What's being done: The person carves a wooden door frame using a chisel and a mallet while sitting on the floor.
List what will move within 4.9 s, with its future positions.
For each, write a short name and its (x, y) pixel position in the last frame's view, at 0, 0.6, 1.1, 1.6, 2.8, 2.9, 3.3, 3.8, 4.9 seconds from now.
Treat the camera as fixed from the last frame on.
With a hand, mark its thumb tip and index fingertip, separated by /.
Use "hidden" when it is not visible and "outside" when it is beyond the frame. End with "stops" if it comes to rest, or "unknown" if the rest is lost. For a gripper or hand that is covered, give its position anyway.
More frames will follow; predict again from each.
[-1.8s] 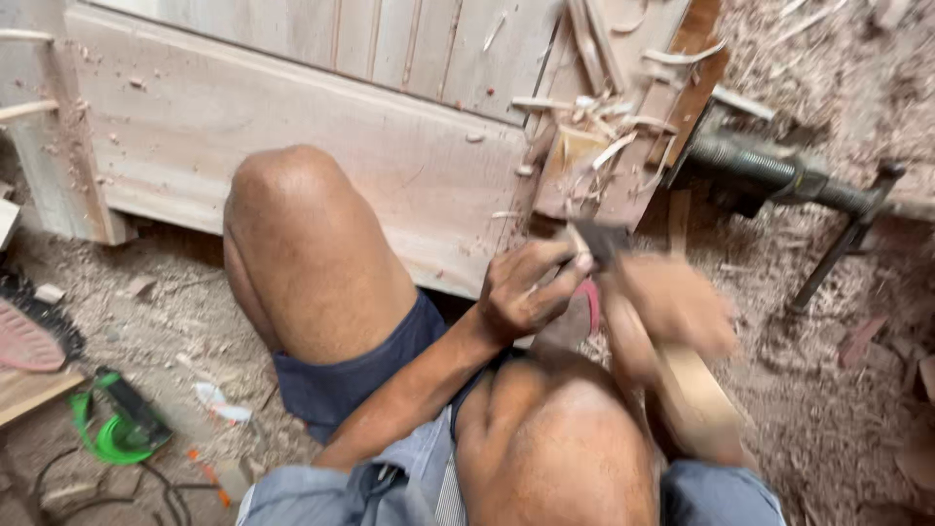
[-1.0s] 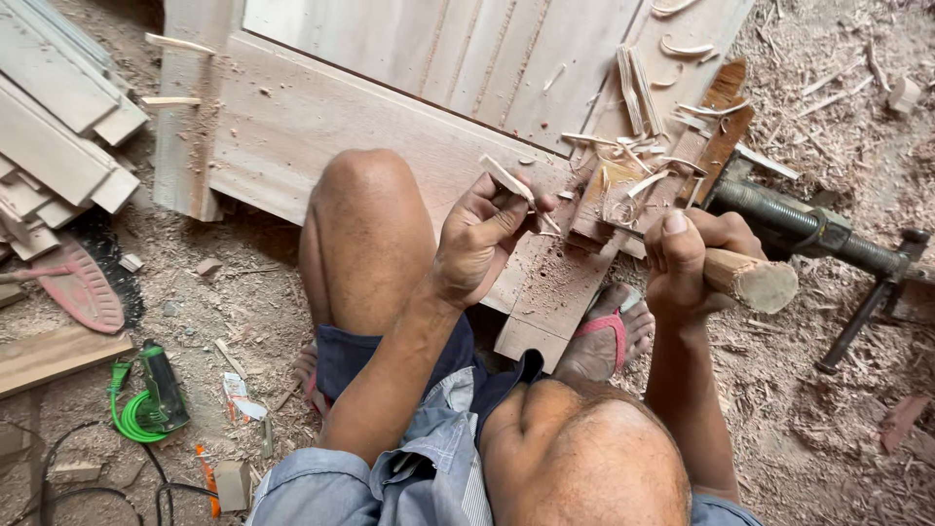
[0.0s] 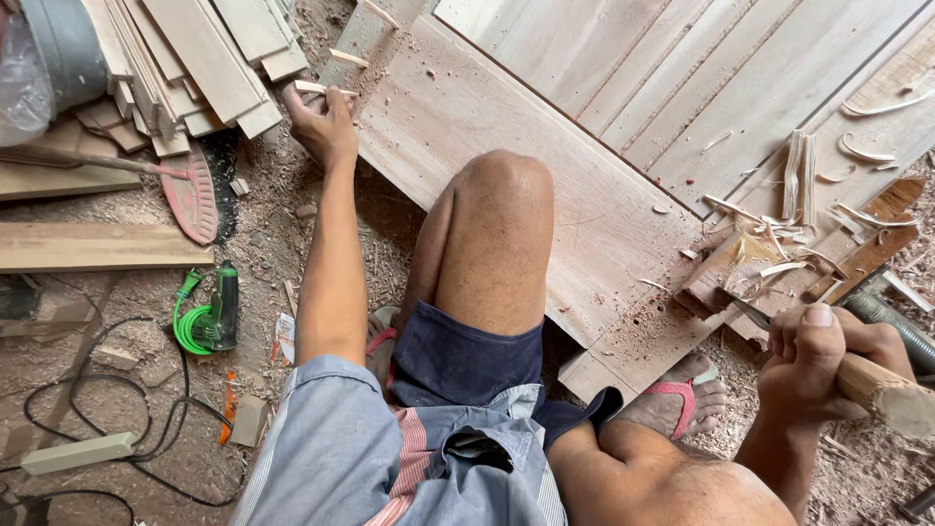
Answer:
wooden-handled carving knife: (830, 362) (865, 412) outside outside (926, 394) outside (865, 447) (858, 415) (911, 353)
whittled wooden peg: (324, 91) (328, 105) (345, 97) stops
whittled wooden peg: (792, 175) (792, 175) (792, 175) (794, 193) (748, 297) (759, 294) (741, 295) (737, 279) (752, 289)
left hand: (331, 87)/(307, 81) (345, 111)/(290, 84) (736, 223)/(727, 214) (785, 158)/(794, 161) (721, 302)/(727, 276) (723, 306)/(725, 287) (717, 324)/(719, 313) (719, 338)/(730, 324) (735, 322)/(733, 318)
right hand: (826, 311)/(829, 341) (858, 351)/(839, 383) outside outside (926, 342)/(909, 356) outside/(934, 398) (851, 410)/(839, 423) (860, 363)/(827, 379) (890, 323)/(884, 334)

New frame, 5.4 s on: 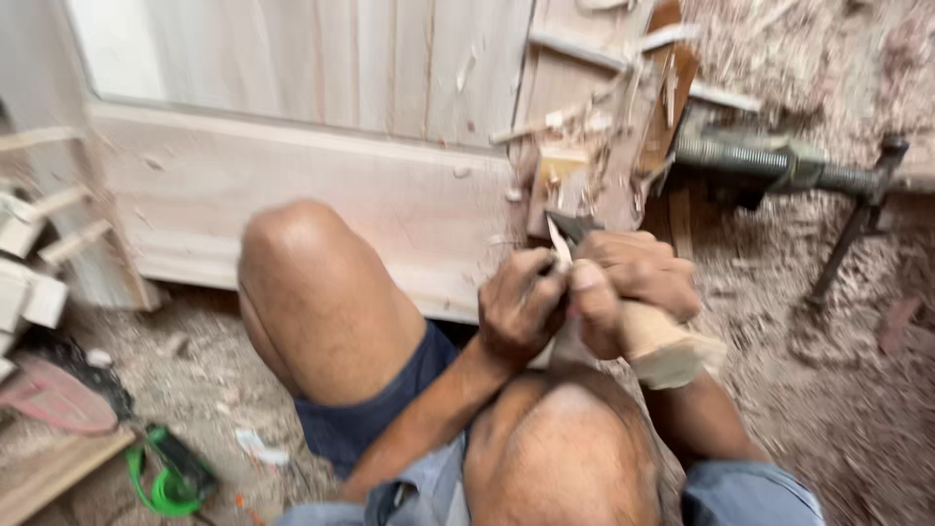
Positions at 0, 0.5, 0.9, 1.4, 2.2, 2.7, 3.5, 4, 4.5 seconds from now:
wooden-handled carving knife: (631, 304) (629, 315) (682, 266) (662, 350) (651, 345) (633, 313) (605, 286) (633, 274) (789, 261)
whittled wooden peg: (560, 244) (544, 242) (533, 229) (526, 234) (517, 220) (535, 246) (513, 259) (496, 317) (476, 289)
left hand: (572, 274)/(562, 267) (561, 274)/(560, 262) (568, 277)/(553, 271) (552, 279)/(552, 263) (544, 273)/(547, 259) (551, 277)/(554, 264) (558, 275)/(548, 269) (545, 249)/(539, 244) (497, 208)/(496, 198)
right hand: (634, 268)/(640, 281) (584, 288)/(596, 309) (652, 240)/(660, 251) (624, 321)/(642, 318) (629, 342)/(648, 357) (582, 272)/(576, 279) (574, 268)/(588, 287) (603, 232)/(608, 254) (746, 201)/(760, 232)

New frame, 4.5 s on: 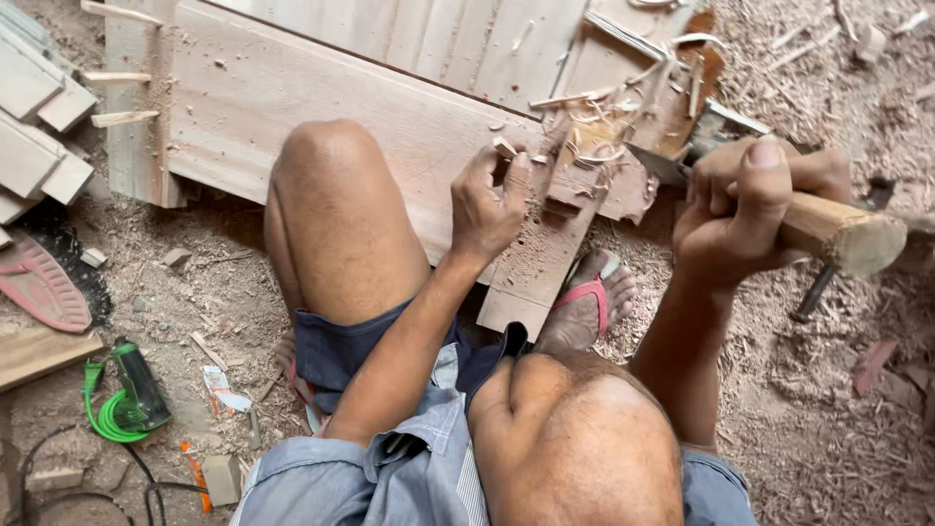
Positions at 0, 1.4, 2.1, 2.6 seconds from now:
wooden-handled carving knife: (767, 209) (644, 191) (679, 221) (643, 93)
whittled wooden peg: (504, 150) (568, 174) (599, 163) (599, 163)
square-cut wooden stick: (625, 37) (625, 37) (637, 16) outside
wooden block with yellow patch: (583, 165) (636, 158) (670, 193) (664, 47)
left hand: (519, 157)/(519, 151) (547, 174)/(558, 168) (599, 26)/(614, 1) outside
right hand: (738, 152)/(746, 183) (600, 231)/(647, 136) (640, 272)/(671, 180) (671, 117)/(661, 65)

